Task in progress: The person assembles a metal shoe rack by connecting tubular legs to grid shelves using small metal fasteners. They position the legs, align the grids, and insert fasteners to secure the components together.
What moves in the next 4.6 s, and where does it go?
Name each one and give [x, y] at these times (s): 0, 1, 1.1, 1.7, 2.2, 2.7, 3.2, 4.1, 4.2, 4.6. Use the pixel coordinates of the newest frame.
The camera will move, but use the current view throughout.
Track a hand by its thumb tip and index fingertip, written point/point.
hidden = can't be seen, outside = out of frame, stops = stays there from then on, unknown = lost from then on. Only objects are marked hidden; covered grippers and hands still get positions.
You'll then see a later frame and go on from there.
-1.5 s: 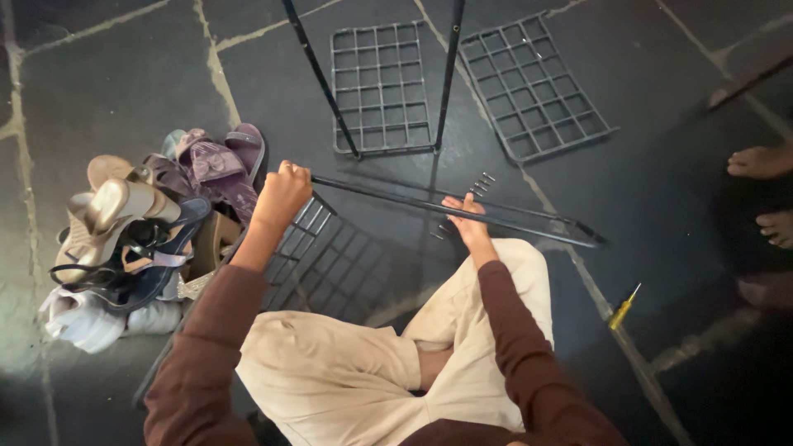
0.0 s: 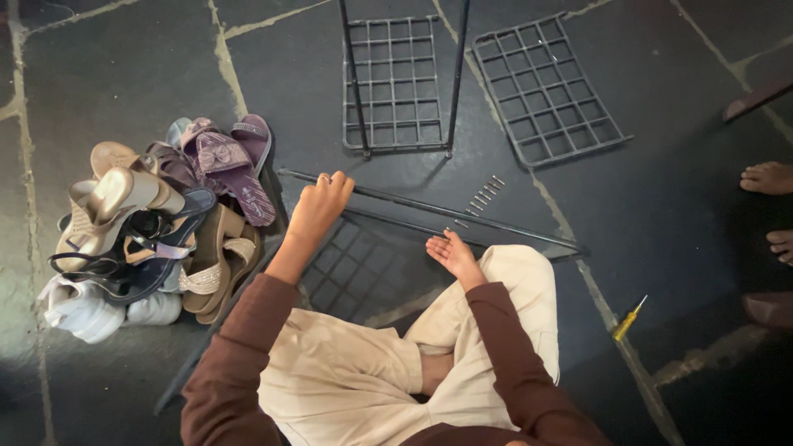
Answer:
black U-shaped tubular leg: [440, 221] [430, 230] [429, 229] [456, 220] [451, 228] [461, 218] [482, 197] [458, 222] [454, 221] [459, 226]
dark grey grid shelf: [235, 304] [237, 309] [232, 310] [254, 277] [251, 274] [275, 274] [298, 248] [263, 274] [260, 275] [265, 271]
left hand: [333, 191]/[337, 189] [345, 196]/[350, 194] [345, 194]/[349, 194] [356, 181]/[361, 179] [363, 186]/[356, 187] [379, 174]/[374, 174] [404, 144]/[399, 146] [345, 186]/[334, 176] [338, 188]/[332, 183] [359, 194]/[343, 180]
right hand: [444, 225]/[431, 233] [439, 245]/[446, 224] [441, 240]/[445, 220] [466, 220]/[464, 205] [451, 224]/[469, 226] [463, 212]/[483, 215] [485, 184]/[505, 187] [460, 215]/[478, 217] stops

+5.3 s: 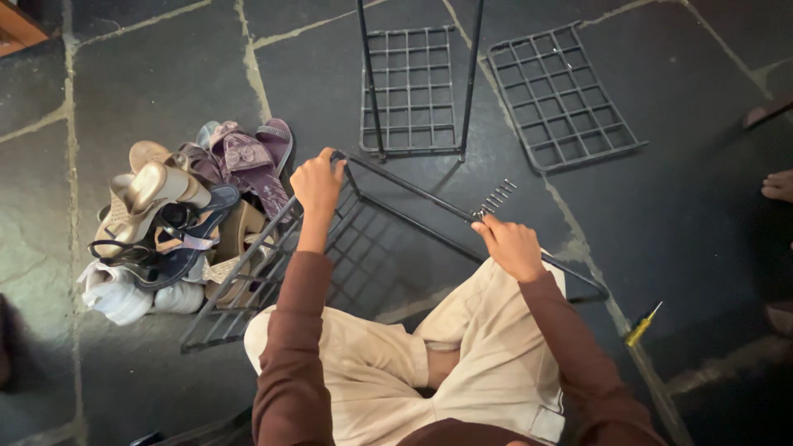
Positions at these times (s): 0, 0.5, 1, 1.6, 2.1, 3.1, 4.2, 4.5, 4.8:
black U-shaped tubular leg: [468, 232] [467, 226] [478, 224] [457, 310] [455, 304] [456, 313] [454, 300] [482, 276] [517, 200]
dark grey grid shelf: [273, 266] [271, 264] [271, 268] [275, 269] [274, 266] [278, 282] [276, 274] [277, 261] [281, 247]
left hand: [345, 161]/[331, 155] [341, 159]/[329, 138] [342, 159]/[329, 141] [361, 173]/[358, 154] [364, 180]/[365, 163] [381, 197]/[376, 179] [380, 186]/[376, 175] [379, 167]/[367, 143] [386, 143]/[372, 127]
right hand: [476, 224]/[486, 226] [478, 216]/[488, 212] [481, 207]/[488, 206] [468, 290]/[450, 294] [460, 334]/[447, 322] outside/[593, 406] [474, 341]/[455, 310] [507, 271]/[494, 249] [554, 219]/[545, 193]

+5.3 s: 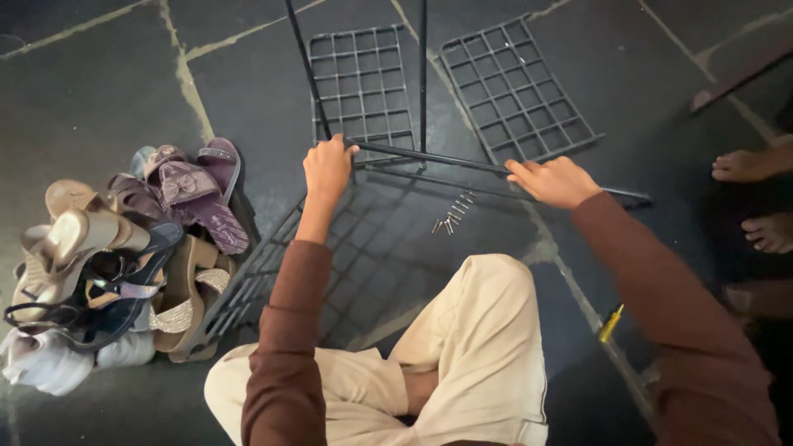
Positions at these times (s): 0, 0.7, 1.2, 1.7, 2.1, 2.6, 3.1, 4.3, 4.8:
black U-shaped tubular leg: [498, 180] [491, 155] [495, 143] [480, 140] [481, 158] [504, 194] [484, 175] [458, 152] [458, 152]
dark grey grid shelf: [266, 266] [259, 259] [259, 259] [257, 257] [260, 264] [261, 261] [263, 263] [256, 260] [248, 259]
left hand: [357, 148]/[340, 149] [352, 149]/[356, 123] [355, 131]/[346, 129] [355, 130]/[346, 136] [358, 134]/[348, 138] [361, 133]/[351, 138] [358, 134]/[348, 139] [351, 128]/[340, 133] [346, 128]/[335, 132]
right hand: [512, 183]/[513, 164] [509, 141]/[507, 129] [492, 123]/[496, 100] [492, 111]/[493, 88] [491, 124]/[490, 104] [537, 239]/[529, 221] [512, 210]/[510, 204] [469, 252]/[474, 215] [421, 244]/[404, 233]

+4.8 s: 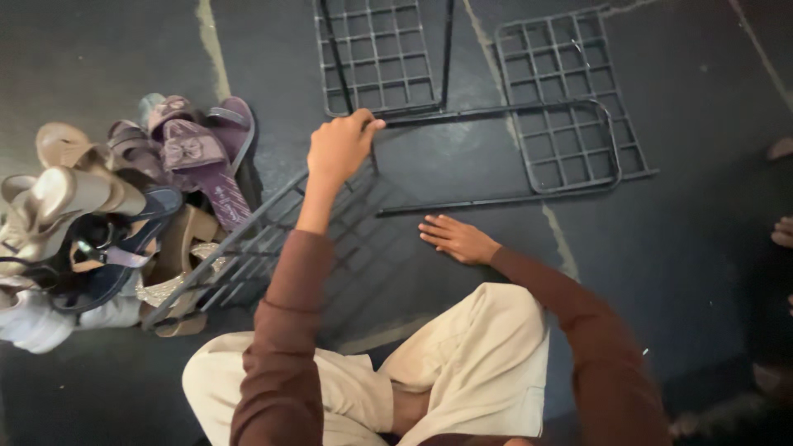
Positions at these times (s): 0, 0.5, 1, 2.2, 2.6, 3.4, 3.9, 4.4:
black U-shaped tubular leg: [496, 157] [496, 157] [496, 157] [530, 235] [529, 232] [525, 252] [511, 283] [495, 290]
dark grey grid shelf: [258, 248] [269, 252] [281, 249] [270, 246] [263, 258] [267, 261] [271, 260] [271, 253]
left hand: [382, 122]/[369, 123] [397, 129]/[384, 130] [406, 127]/[394, 128] [393, 139]/[382, 136] [386, 150]/[375, 146] [394, 152]/[376, 135] [393, 154]/[374, 129] [395, 147]/[382, 144]
right hand: [438, 250]/[422, 235] [378, 281]/[362, 268] [347, 324]/[335, 305] [466, 250]/[479, 241] [554, 199]/[580, 191] [561, 245]/[567, 231] [550, 261]/[555, 247] [533, 272]/[538, 257]

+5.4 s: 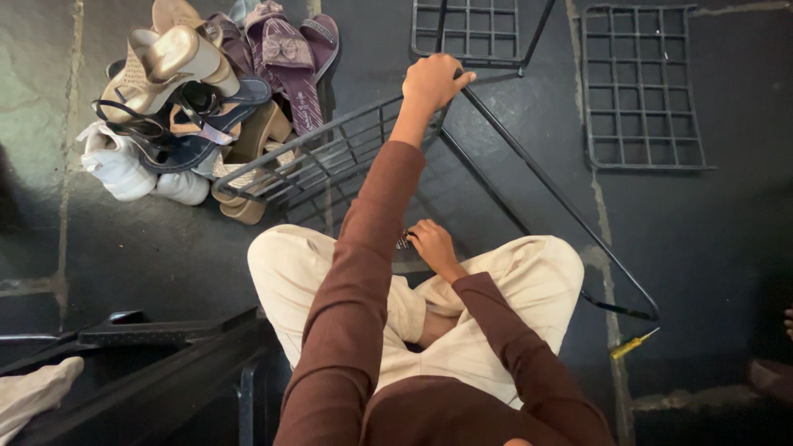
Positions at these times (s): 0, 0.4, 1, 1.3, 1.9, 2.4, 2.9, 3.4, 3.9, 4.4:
black U-shaped tubular leg: [545, 213] [554, 223] [546, 266] stops
dark grey grid shelf: [332, 159] [336, 167] [340, 203] [360, 207] [360, 228] stops
small metal screw: hidden hidden [460, 222] [453, 231] [463, 235] [456, 229] [452, 227] [456, 233] [542, 102] [678, 76]
left hand: [474, 78]/[458, 77] [477, 82]/[459, 79] [453, 147]/[450, 105] [439, 207]/[436, 186] [464, 246]/[465, 230] [458, 233]/[458, 227] [452, 233]/[451, 229] [452, 233]/[451, 232] [570, 375]/[548, 350] outside
right hand: [409, 237]/[411, 233] [412, 235]/[416, 234] [462, 229]/[464, 224] [457, 238]/[457, 234] [477, 241]/[473, 235] [472, 235]/[463, 235] [464, 236]/[458, 237] [458, 242]/[463, 239] [551, 115]/[555, 114] [691, 74]/[687, 76]

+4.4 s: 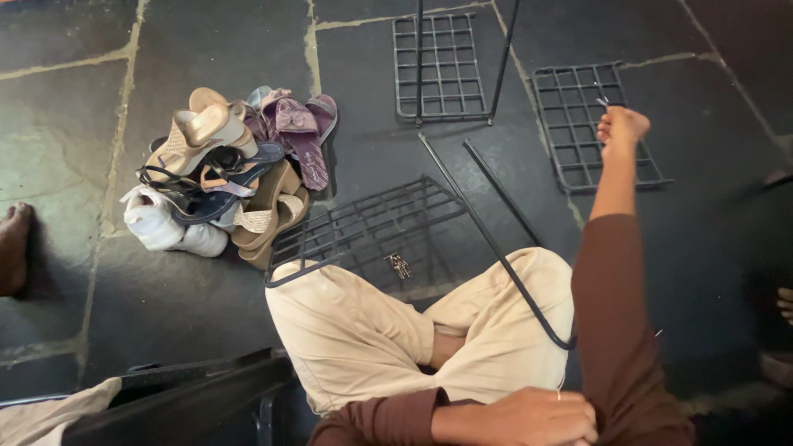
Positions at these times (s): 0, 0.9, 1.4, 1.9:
left hand: [583, 439]/[576, 431] [425, 210]/[431, 204] [234, 85]/[237, 89] [415, 217]/[421, 203]
right hand: [611, 100]/[609, 102] [452, 227]/[454, 228] outside [447, 278]/[446, 261]

